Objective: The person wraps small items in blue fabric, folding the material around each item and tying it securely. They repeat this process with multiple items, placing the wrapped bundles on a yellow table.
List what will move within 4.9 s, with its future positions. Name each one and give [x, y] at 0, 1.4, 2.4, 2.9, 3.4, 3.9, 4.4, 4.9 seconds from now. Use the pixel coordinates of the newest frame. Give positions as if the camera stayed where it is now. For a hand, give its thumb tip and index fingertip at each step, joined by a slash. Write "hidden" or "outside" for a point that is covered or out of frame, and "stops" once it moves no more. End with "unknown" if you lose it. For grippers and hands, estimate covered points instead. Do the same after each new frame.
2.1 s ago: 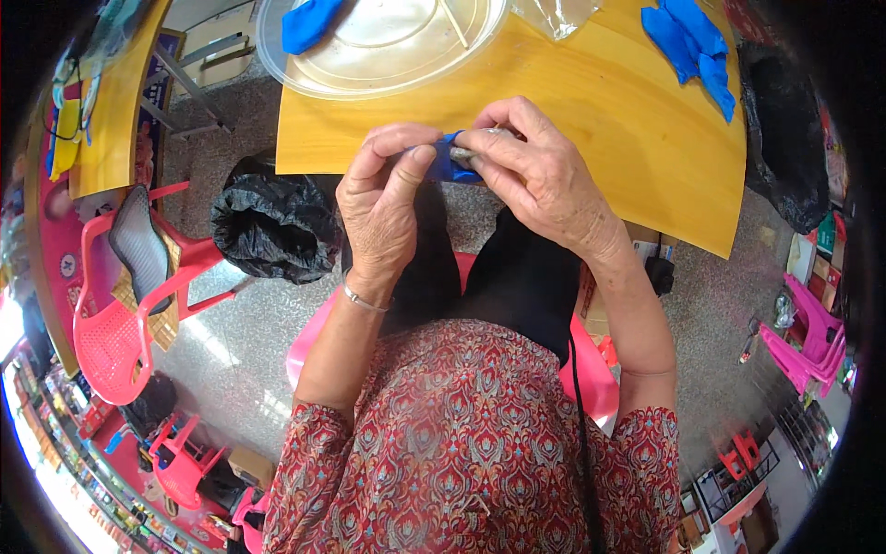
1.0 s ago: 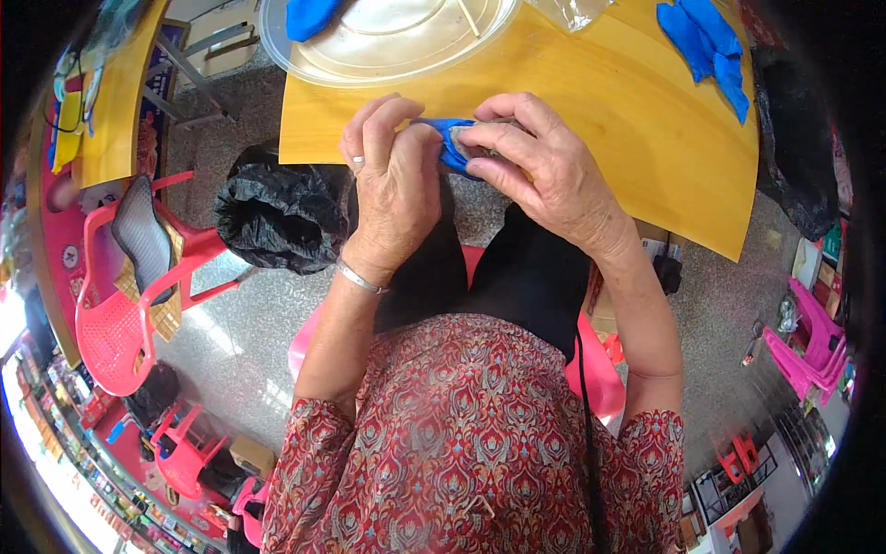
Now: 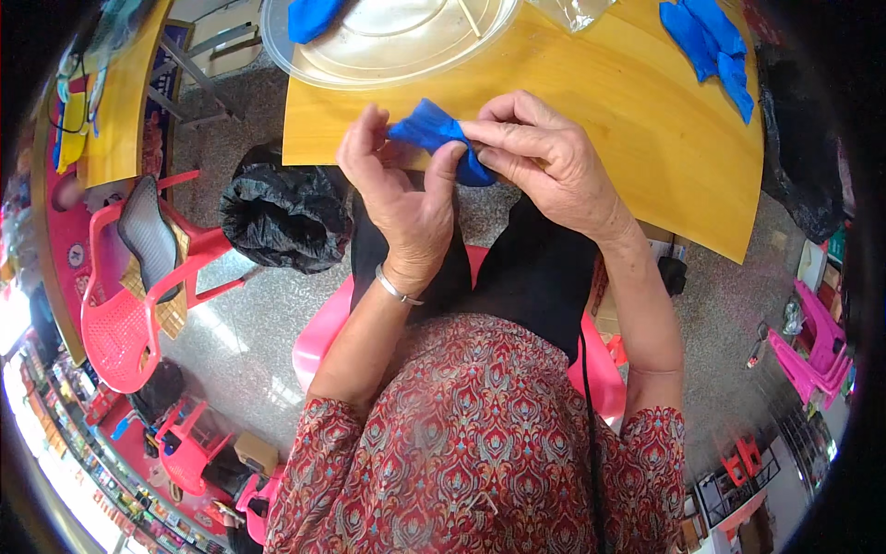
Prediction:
blue fabric pouch: [440, 138] [486, 217] [486, 218] [481, 219] [488, 223] [477, 214] [483, 215] [467, 242]
small clear plastic-wrapped packet: hidden [504, 235] [490, 243] [459, 231] [492, 243] [493, 235] [495, 227] [481, 246]
left hand: [449, 144]/[388, 107] [501, 252]/[511, 200] [484, 247]/[488, 200] [484, 223]/[474, 199] [469, 243]/[480, 193] [481, 215]/[467, 179] [460, 219]/[471, 185] [438, 222]/[482, 217]
right hand: [483, 161]/[464, 134] [514, 231]/[524, 191] [514, 246]/[520, 239] [506, 256]/[513, 253] [524, 238]/[531, 230] [505, 251]/[515, 244] [506, 231]/[512, 202] [491, 262]/[502, 229]

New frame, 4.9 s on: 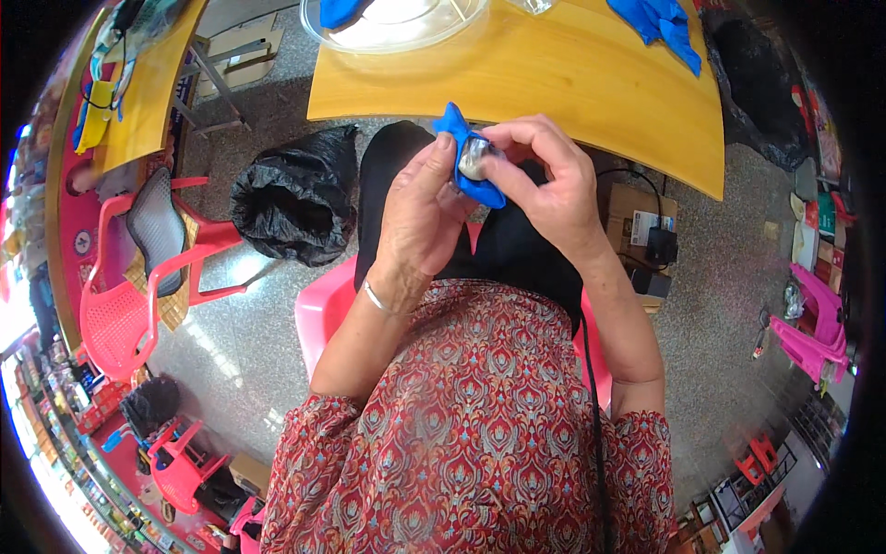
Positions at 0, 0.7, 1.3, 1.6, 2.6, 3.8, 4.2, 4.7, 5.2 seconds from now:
blue fabric pouch: [464, 154] [474, 151] [489, 137] [486, 144] [497, 133] [499, 149] [483, 150] [471, 146] [461, 139]
small clear plastic-wrapped packet: [476, 157] [494, 154] [509, 139] [510, 144] [513, 138] [515, 138] [501, 135] [495, 141] [484, 135]
left hand: [439, 136]/[475, 139] [486, 171]/[466, 148] [483, 168]/[474, 167] [489, 180]/[477, 178] [492, 161]/[486, 155] [473, 142]/[466, 137] [450, 128]/[487, 123] [441, 124]/[487, 115] [433, 130]/[462, 116]
right hand: [486, 167]/[492, 137] [487, 160]/[488, 136] [501, 139]/[511, 124] [498, 142]/[509, 129] [504, 136]/[515, 127] [506, 141]/[512, 126] [497, 144]/[505, 118] [501, 177]/[507, 157] [490, 163]/[495, 154]

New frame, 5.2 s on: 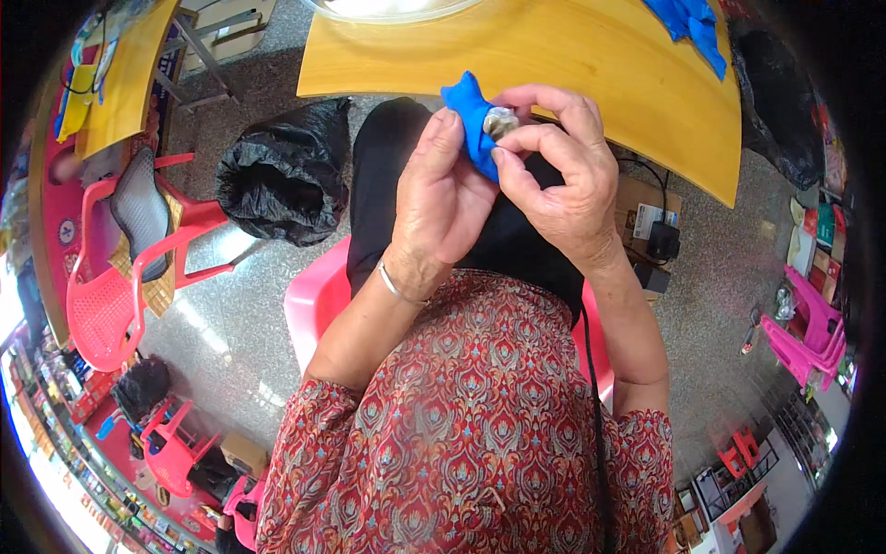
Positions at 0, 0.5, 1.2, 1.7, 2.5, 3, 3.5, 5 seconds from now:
blue fabric pouch: [475, 126] [462, 122] [457, 121] [481, 105] [502, 102] [524, 152] [518, 157] [510, 155]
small clear plastic-wrapped packet: [501, 123] [492, 123] hidden hidden hidden [549, 156] hidden [527, 164]
left hand: [444, 114]/[476, 99] [430, 114]/[458, 93] [438, 122]/[459, 91] [465, 110]/[475, 74] [496, 113]/[536, 103] [485, 126]/[558, 107] [497, 152]/[549, 123] [522, 157]/[476, 96]
right hand: [506, 155]/[514, 147] [507, 164]/[511, 156] [480, 171]/[479, 108] [497, 172]/[509, 88] [531, 175]/[546, 102] [560, 186]/[578, 154] [543, 171]/[550, 150] [548, 192]/[571, 157]

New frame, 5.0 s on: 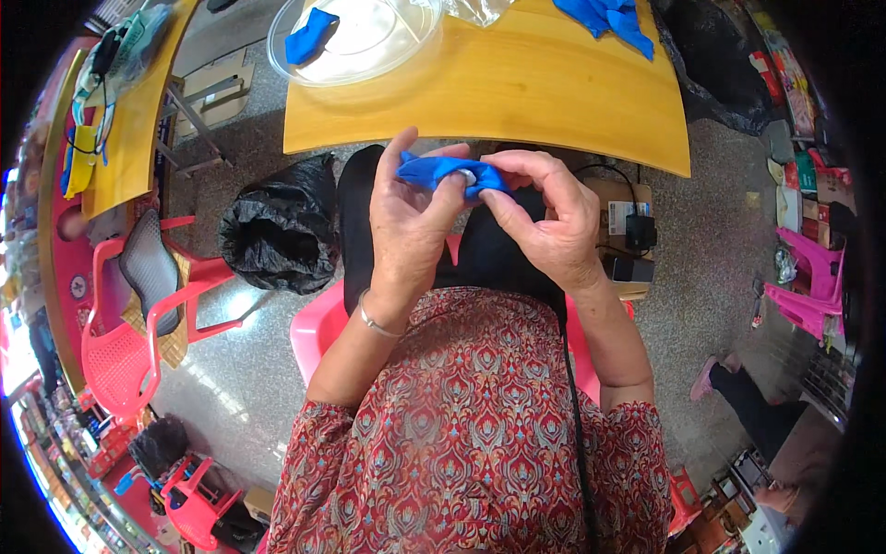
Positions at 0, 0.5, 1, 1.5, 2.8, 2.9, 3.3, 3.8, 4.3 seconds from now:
blue fabric pouch: [451, 173] [442, 171] [439, 176] [444, 172] [458, 181] [461, 183] [473, 186] [459, 195] [467, 199]
left hand: [460, 172]/[421, 132] [458, 171]/[426, 135] [453, 178]/[420, 138] [443, 171]/[428, 142] [453, 185]/[442, 159] [457, 190]/[448, 166] [479, 198]/[459, 161] [468, 214]/[444, 172] [468, 214]/[445, 175]
right hand: [489, 197]/[498, 162] [490, 190]/[494, 177] [487, 197]/[492, 191] [489, 195]/[495, 188] [496, 174]/[490, 163] [492, 176]/[488, 163] [499, 169]/[497, 166] [483, 210]/[490, 183] [493, 206]/[500, 194]

